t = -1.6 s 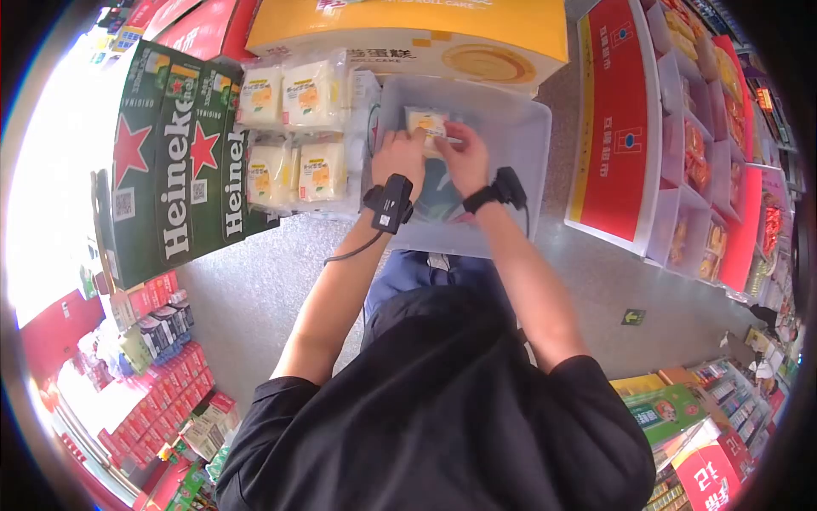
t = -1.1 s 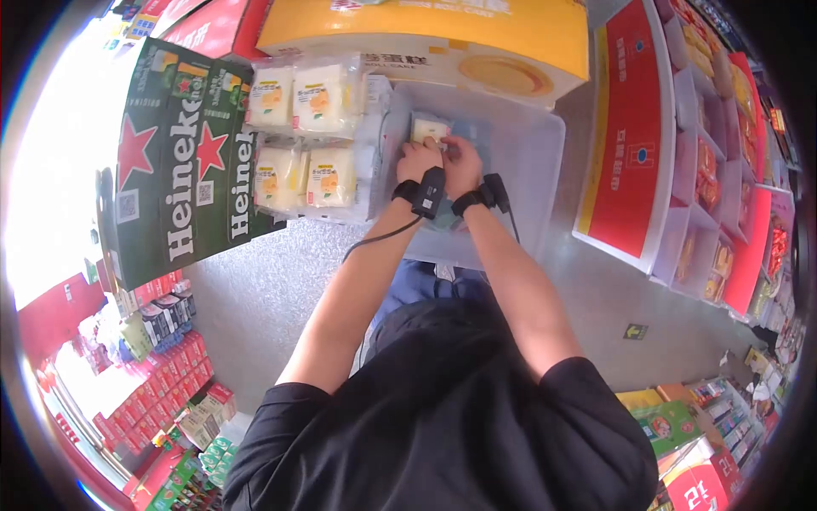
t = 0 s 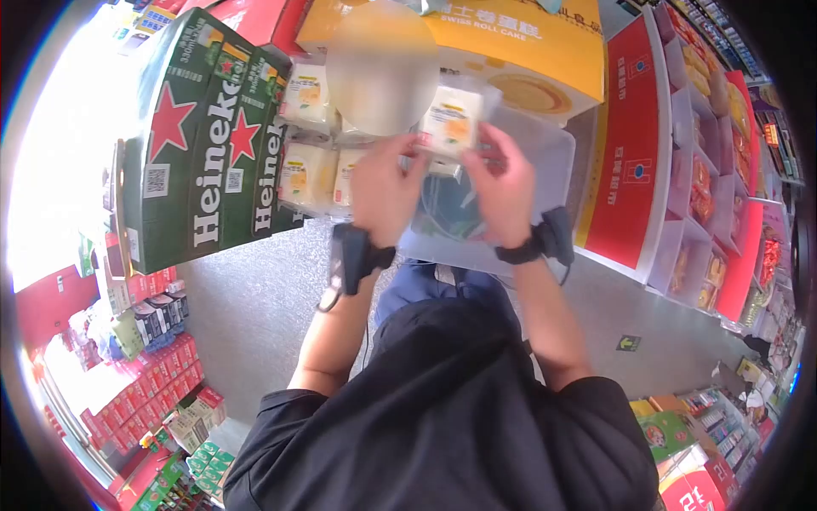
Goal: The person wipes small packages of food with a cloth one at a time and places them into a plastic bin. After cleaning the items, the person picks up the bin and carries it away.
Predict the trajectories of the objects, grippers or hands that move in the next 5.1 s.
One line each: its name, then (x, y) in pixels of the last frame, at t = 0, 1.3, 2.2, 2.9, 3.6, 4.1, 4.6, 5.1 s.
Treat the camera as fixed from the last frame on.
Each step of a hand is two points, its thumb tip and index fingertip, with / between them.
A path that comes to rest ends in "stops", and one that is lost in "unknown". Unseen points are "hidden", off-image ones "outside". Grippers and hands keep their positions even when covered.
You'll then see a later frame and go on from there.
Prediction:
wrapped white cake packet: (452, 120) (481, 161) stops
wrapped white cake packet: (350, 180) (350, 180) (512, 176) stops
left hand: (424, 158)/(417, 139) (320, 228)/(323, 225) (490, 196)/(484, 192) (496, 188)/(494, 186) (300, 217)/(276, 207) (300, 211)/(282, 200) (299, 214)/(288, 202) (295, 216)/(292, 206)
right hand: (467, 154)/(479, 127) (376, 172)/(390, 147) (522, 173)/(533, 167) (515, 174)/(527, 174) (338, 176)/(332, 159) (543, 248)/(541, 240) (315, 172)/(311, 152) (312, 188)/(310, 168)

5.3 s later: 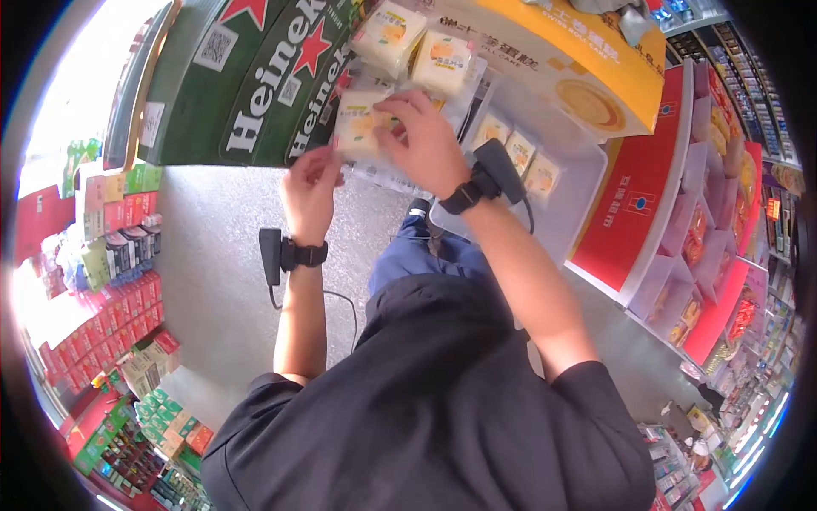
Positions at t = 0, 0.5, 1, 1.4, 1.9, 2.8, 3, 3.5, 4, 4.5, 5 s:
wrapped white cake packet: (365, 124) (376, 128) (489, 182) (474, 171) (470, 178) hidden hidden (471, 181) stops
wrapped white cake packet: hidden hidden (366, 118) (366, 118) (366, 118) (377, 137) (423, 157) (509, 196) (502, 187) (499, 199) (499, 199)
wrapped white cake packet: (443, 63) (443, 63) (443, 63) (443, 63) hidden hidden hidden hidden hidden (446, 54) (519, 116)
left hand: (337, 157)/(332, 148) (359, 166)/(352, 148) (472, 199)/(467, 192) (482, 192)/(469, 191) (492, 214)/(482, 206) (353, 166)/(350, 152) (391, 183)/(393, 169) (497, 209)/(493, 209) (501, 205)/(497, 202) (418, 90)/(409, 90) (489, 146)/(479, 130)
right hand: (379, 132)/(382, 111) (394, 136)/(404, 110) (504, 190)/(512, 168) (483, 184)/(491, 166) (489, 173)/(492, 158) (387, 139)/(391, 104) (439, 160)/(443, 128) (515, 205)/(522, 183) (508, 197)/(512, 181) (473, 56)/(480, 33) (534, 122)/(546, 97)

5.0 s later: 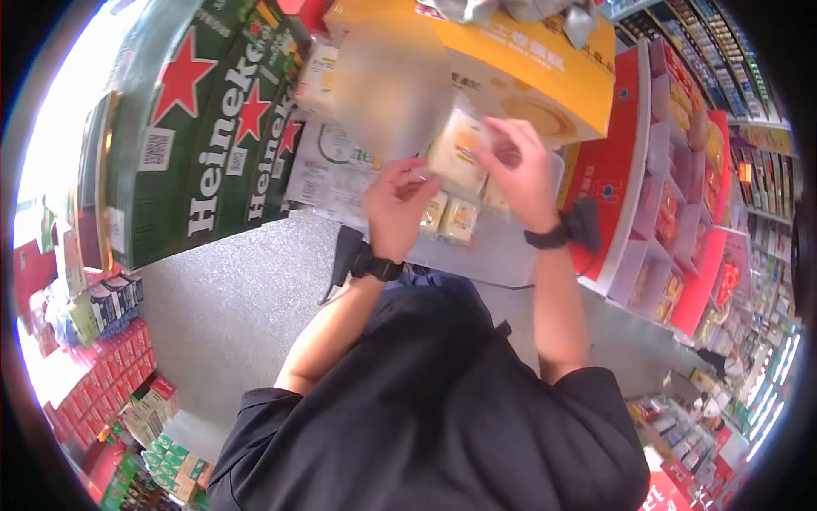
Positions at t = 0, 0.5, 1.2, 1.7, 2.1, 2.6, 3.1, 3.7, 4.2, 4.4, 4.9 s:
wrapped white cake packet: (461, 149) (493, 230) (487, 235) stops
wrapped white cake packet: (322, 74) (322, 74) (329, 78) (334, 81) (434, 130) (447, 152) (444, 160) stops
wrapped white cake packet: hidden (388, 99) (388, 99) (388, 99) (388, 99) (388, 99) (388, 99) (399, 123) (489, 169) stops
left hand: (436, 182)/(425, 166) (476, 246)/(471, 240) (337, 155)/(327, 135) (315, 113)/(301, 91) (411, 158)/(407, 133) (446, 163)/(442, 160) (410, 162)/(403, 143) (385, 152)/(369, 126) (471, 189)/(465, 184) (473, 191)/(470, 186) (373, 133)/(360, 102)
right hand: (477, 152)/(488, 123) (505, 231)/(506, 221) (466, 148)/(466, 138) (347, 79)/(357, 58) (449, 138)/(457, 117) (456, 169)/(459, 148) (476, 125)/(477, 110) (411, 129)/(420, 104) (492, 179)/(501, 156) (486, 181)/(495, 162) (477, 112)/(477, 93)

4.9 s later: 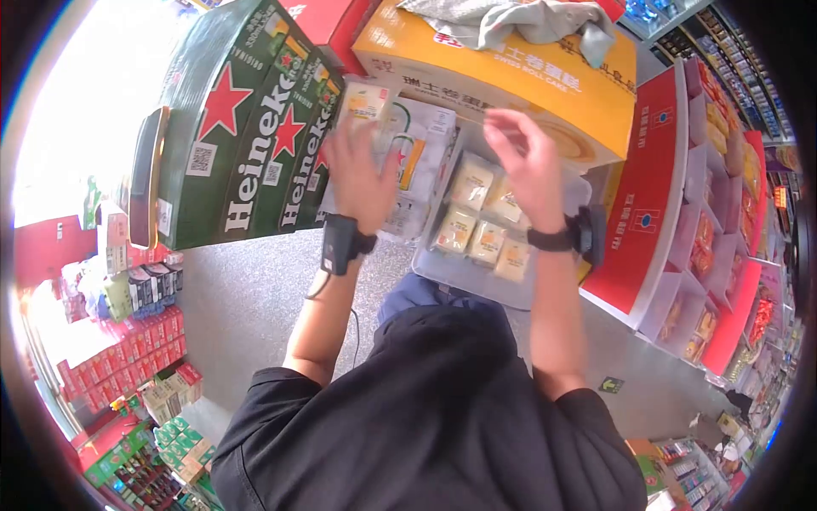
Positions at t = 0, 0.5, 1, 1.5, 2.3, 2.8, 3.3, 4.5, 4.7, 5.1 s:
translucent plastic bin: (500, 217) (500, 217) (500, 217) (500, 217) (500, 217) (500, 217) (500, 217) (516, 257) (517, 264) (570, 306)
wrapped white cake packet: (365, 109) (374, 113) (533, 185) (531, 204) (551, 256) stops
wrapped white cake packet: hidden hidden (366, 115) (366, 115) (377, 120) (456, 167) (452, 226) (471, 269) stops
left hand: (395, 155)/(381, 127) (359, 147)/(357, 121) (513, 215)/(518, 204) (523, 223)/(522, 217) (376, 153)/(356, 126) (437, 203)/(427, 164) (446, 248)/(446, 232) (466, 236)/(462, 216) (475, 228)/(474, 222) (528, 249)/(532, 260)
right hand: (485, 136)/(488, 118) (374, 121)/(382, 93) (534, 204)/(545, 180) (538, 215)/(547, 196) (382, 123)/(388, 95) (460, 161)/(464, 139) (459, 240)/(457, 224) (581, 288)/(577, 280) (577, 303)/(575, 294) (628, 345)/(617, 339)

